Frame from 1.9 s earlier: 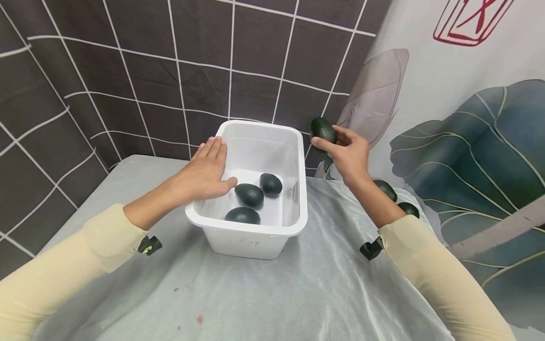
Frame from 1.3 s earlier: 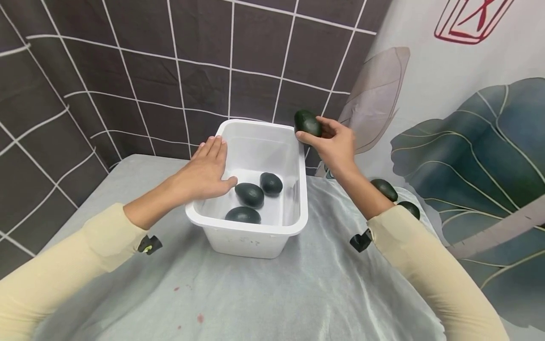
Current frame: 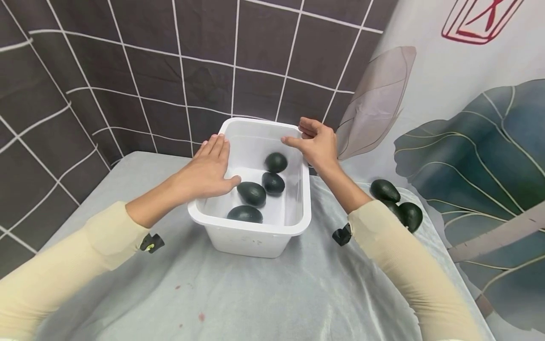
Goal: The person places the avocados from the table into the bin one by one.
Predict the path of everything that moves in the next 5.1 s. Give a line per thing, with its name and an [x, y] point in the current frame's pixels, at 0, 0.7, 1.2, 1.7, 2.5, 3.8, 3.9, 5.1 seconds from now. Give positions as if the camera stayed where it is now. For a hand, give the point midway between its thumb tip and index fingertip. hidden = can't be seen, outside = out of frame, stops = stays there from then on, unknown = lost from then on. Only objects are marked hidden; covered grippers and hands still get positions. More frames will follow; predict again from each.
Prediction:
dark green avocado: [276, 162] [267, 175] stops
right hand: [296, 127] [304, 131] [313, 135] [317, 140] [332, 148] [350, 160] [351, 161] [368, 171]

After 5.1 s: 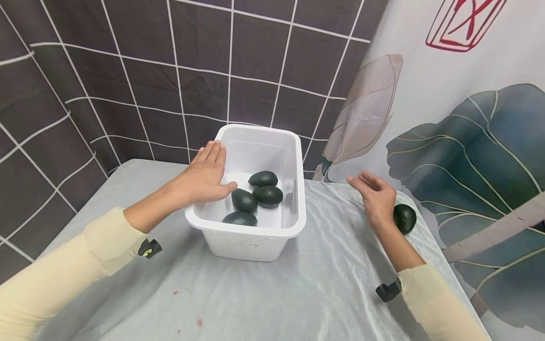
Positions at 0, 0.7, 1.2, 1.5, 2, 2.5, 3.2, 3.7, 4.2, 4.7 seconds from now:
dark green avocado: [381, 215] [381, 215] [381, 215] [381, 215] [381, 215] [381, 215] [380, 216] [379, 214] [377, 207] [375, 197]
right hand: [361, 174] [373, 179] [382, 183] [388, 186] [394, 193] [392, 201] [387, 209] [385, 212] [382, 204] [380, 194]

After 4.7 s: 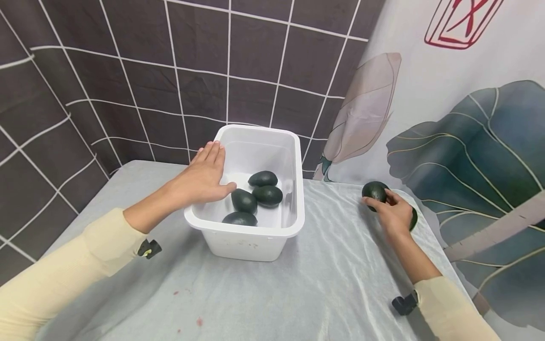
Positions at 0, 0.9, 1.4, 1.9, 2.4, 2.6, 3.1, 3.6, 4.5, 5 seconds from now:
dark green avocado: [374, 196] [370, 181] [365, 174] [360, 168] [352, 162] [349, 160] [336, 156] [321, 152] [300, 147] [289, 153]
right hand: [381, 193] [374, 178] [368, 171] [363, 165] [355, 159] [352, 157] [340, 154] [324, 149] [305, 146] [292, 151]

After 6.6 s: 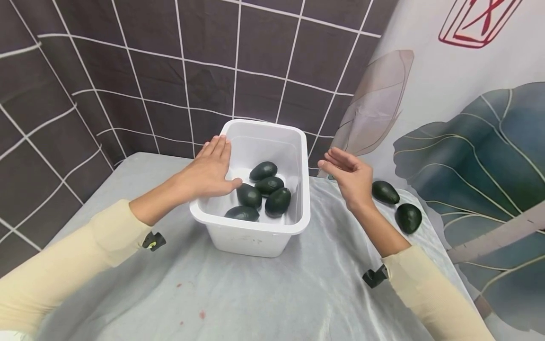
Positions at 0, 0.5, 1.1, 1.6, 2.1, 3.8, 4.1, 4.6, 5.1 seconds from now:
right hand: [330, 154] [342, 159] [356, 165] [369, 169] [384, 174] [420, 191] [426, 197] [421, 204] [415, 209]

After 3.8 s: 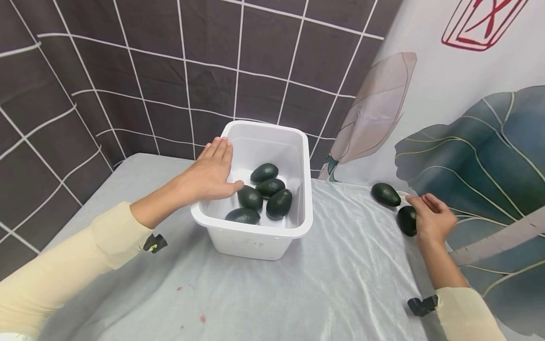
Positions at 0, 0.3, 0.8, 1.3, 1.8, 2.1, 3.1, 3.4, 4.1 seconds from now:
dark green avocado: [408, 221] [408, 221] [408, 221] [409, 221] [410, 220] [410, 220] [413, 204] [405, 196] [386, 182]
right hand: [422, 193] [427, 200] [423, 207] [417, 212] [415, 213] [416, 213] [417, 196] [408, 187] [389, 175]

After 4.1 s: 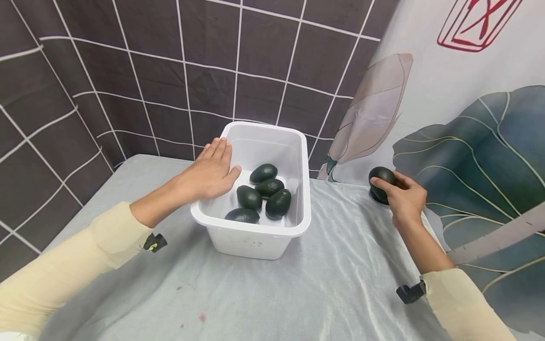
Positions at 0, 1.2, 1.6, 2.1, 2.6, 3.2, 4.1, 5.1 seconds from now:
dark green avocado: [382, 181] [349, 176] [339, 172] [328, 170] [323, 168] [310, 163] [279, 187] [270, 219]
right hand: [387, 175] [352, 167] [342, 165] [330, 163] [326, 160] [312, 158] [280, 178] [303, 170]

